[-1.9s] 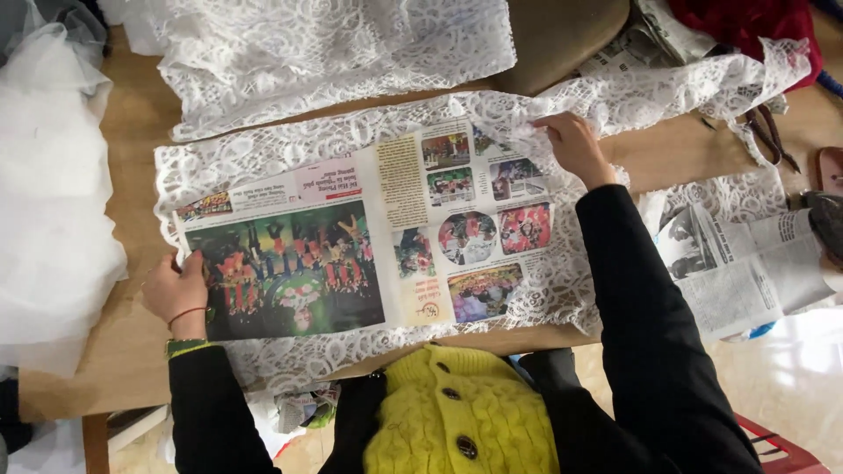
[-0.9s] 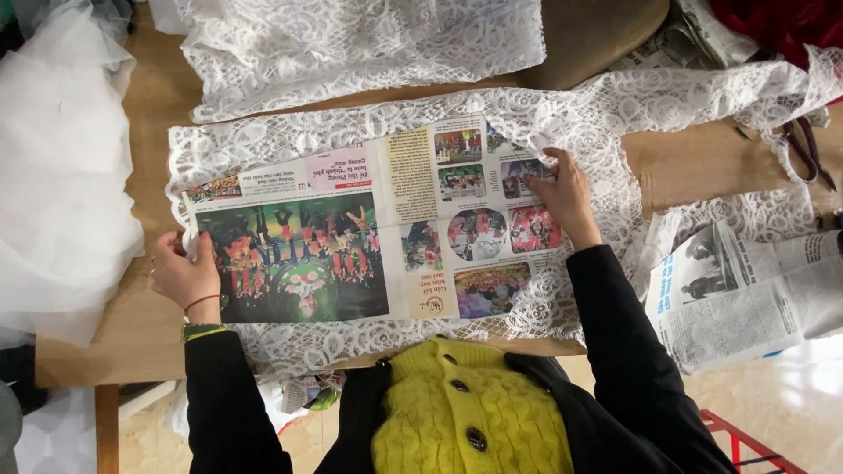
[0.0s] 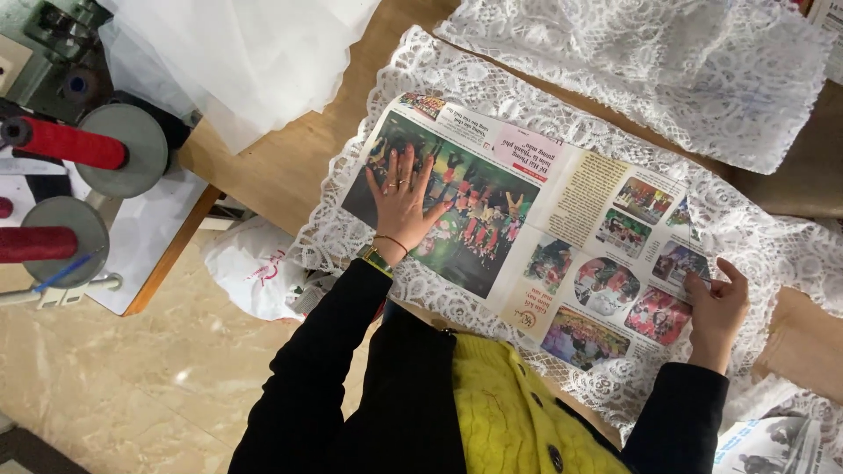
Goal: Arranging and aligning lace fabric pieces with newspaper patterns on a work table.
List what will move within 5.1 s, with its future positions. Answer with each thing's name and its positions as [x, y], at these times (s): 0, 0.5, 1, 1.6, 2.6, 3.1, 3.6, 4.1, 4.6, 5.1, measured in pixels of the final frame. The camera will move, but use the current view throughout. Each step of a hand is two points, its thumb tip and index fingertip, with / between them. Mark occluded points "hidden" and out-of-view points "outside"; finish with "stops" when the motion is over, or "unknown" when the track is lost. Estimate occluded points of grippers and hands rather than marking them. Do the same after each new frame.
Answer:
newspaper pattern with color photos: [527, 226] [524, 223] [524, 211] [608, 234] stops
black-and-white newspaper pattern: [777, 448] [777, 448] [777, 448] outside outside outside [710, 314] [636, 294] [531, 153] [556, 174]
white lace fabric with cut-out: [593, 382] [593, 382] [593, 382] [593, 382] [690, 351] [793, 385] [793, 385] [793, 385] [793, 385] [718, 356]
left hand: [450, 201]/[431, 154] [446, 202]/[430, 153] [451, 199]/[432, 147] [469, 199]/[443, 148] outside outside [642, 308]/[615, 298] [598, 281]/[596, 270] [503, 105]/[502, 59] [809, 326]/[842, 283]
right hand: [692, 275]/[718, 261] [687, 279]/[741, 266] [642, 299]/[679, 280] [730, 449]/[747, 450] outside outside [621, 409]/[624, 364] [663, 405]/[672, 376] outside outside

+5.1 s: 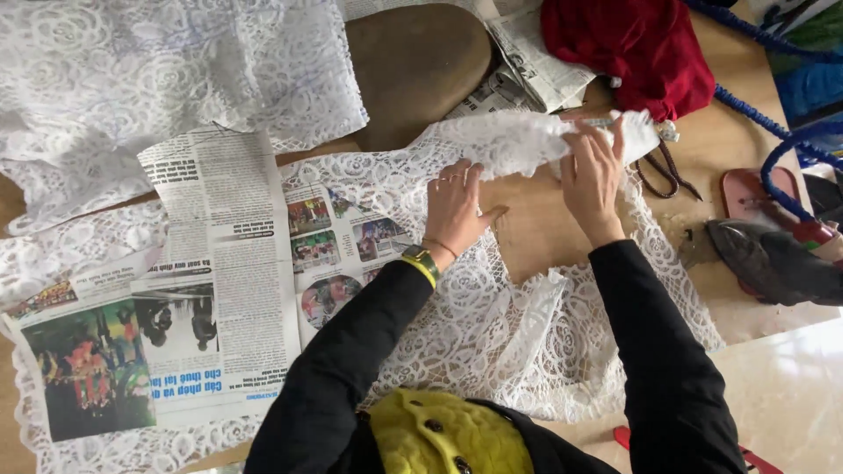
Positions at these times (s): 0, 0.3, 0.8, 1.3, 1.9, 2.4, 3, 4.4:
white lace fabric with cut-out: [454, 290] [458, 287] [450, 274] [460, 280] [468, 286] [464, 287] [447, 291] [446, 255]
left hand: [497, 210]/[479, 169] [463, 193]/[464, 179] [428, 179]/[432, 179] [435, 249]/[447, 246] [465, 251]/[464, 249] [456, 248]/[450, 251] [463, 250]/[464, 221] [420, 333]/[393, 286]
right hand: [568, 149]/[564, 140] [556, 218]/[567, 191] [712, 177]/[697, 163] [670, 274]/[678, 262] [632, 243]/[616, 260] [667, 245]/[655, 257] [627, 238]/[621, 242] [529, 295]/[553, 259]

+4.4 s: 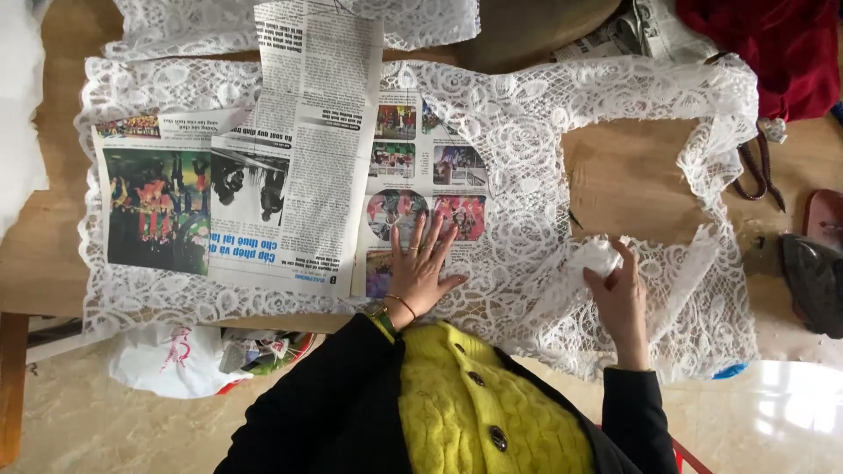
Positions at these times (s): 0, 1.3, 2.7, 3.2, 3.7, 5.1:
newspaper pattern with color photos: [375, 191] [375, 191] [338, 208] outside hidden outside
white lace fabric with cut-out: [514, 211] [474, 198] [443, 294] [340, 210] [333, 204] [365, 188]
left hand: [466, 278]/[456, 224] [148, 304]/[109, 299] [135, 295]/[117, 297] [118, 303]/[109, 306] [117, 293]/[91, 289] [111, 269]/[115, 268]
right hand: [585, 272]/[620, 244] [396, 194]/[411, 160] [448, 147]/[461, 135] outside unknown

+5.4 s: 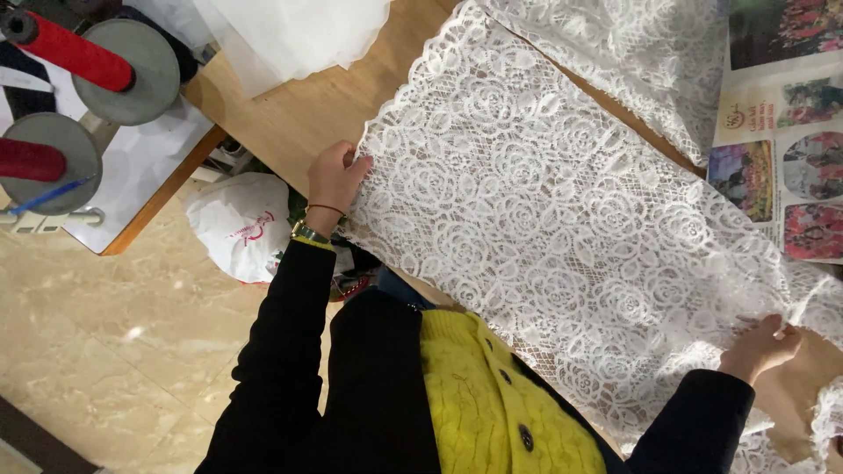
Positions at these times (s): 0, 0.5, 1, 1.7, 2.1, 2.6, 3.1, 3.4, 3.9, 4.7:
white lace fabric with cut-out: [580, 217] [586, 227] [593, 233] [574, 235] [574, 235] [558, 219] [553, 209] [572, 201] [567, 203] [563, 221]
folded white lace piece: [632, 53] [632, 53] [632, 53] outside outside [645, 14] stops
left hand: [370, 157]/[350, 168] [414, 96]/[411, 89] [416, 81]/[418, 67] [568, 56]/[592, 27] [571, 33]/[597, 1] [377, 178]/[354, 160] [325, 188]/[312, 171] [333, 168]/[332, 172] [332, 175]/[324, 169] [340, 153]/[322, 151]
right hand: [780, 317]/[780, 331] [743, 301]/[742, 325] [766, 320]/[798, 329] [641, 80]/[656, 43] [673, 54]/[697, 16] [534, 130]/[545, 96] [548, 123]/[566, 93] [441, 206]/[455, 187] [466, 213]/[470, 204] [665, 388]/[693, 389]

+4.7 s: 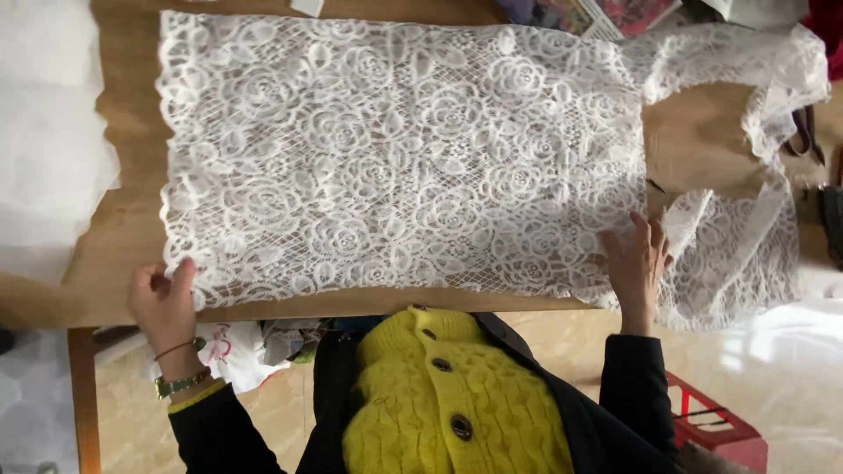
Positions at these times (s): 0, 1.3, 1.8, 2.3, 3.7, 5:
white lace fabric with cut-out: [435, 158] [416, 159] [456, 133] [457, 151] [413, 162] [417, 161]
left hand: [189, 263]/[175, 272] [51, 31]/[97, 53] [158, 182]/[170, 198] [225, 213]/[213, 222] [191, 211]/[169, 199] [276, 94]/[232, 56]

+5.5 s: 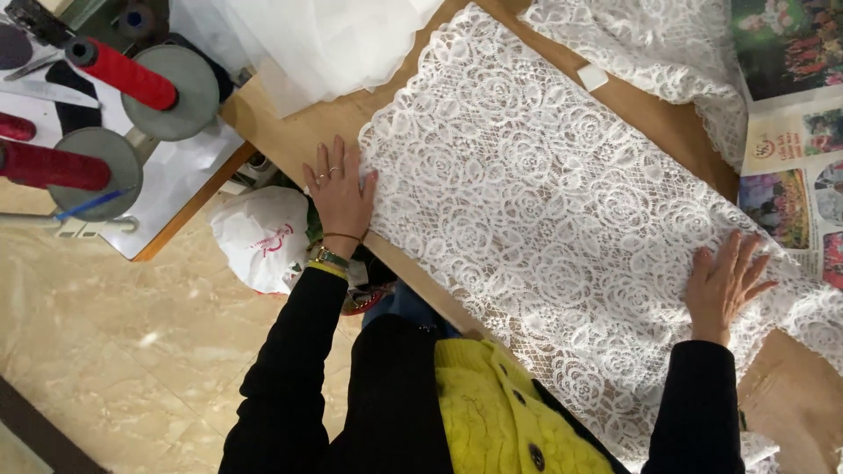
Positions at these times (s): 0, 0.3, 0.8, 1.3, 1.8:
left hand: [373, 172]/[353, 143] [360, 169]/[349, 167] [354, 170]/[340, 149] [328, 153]/[317, 142] [373, 206]/[356, 174]
right hand: [709, 247]/[738, 228] [672, 301]/[713, 284] [661, 373]/[705, 369] [682, 386]/[715, 379] outside

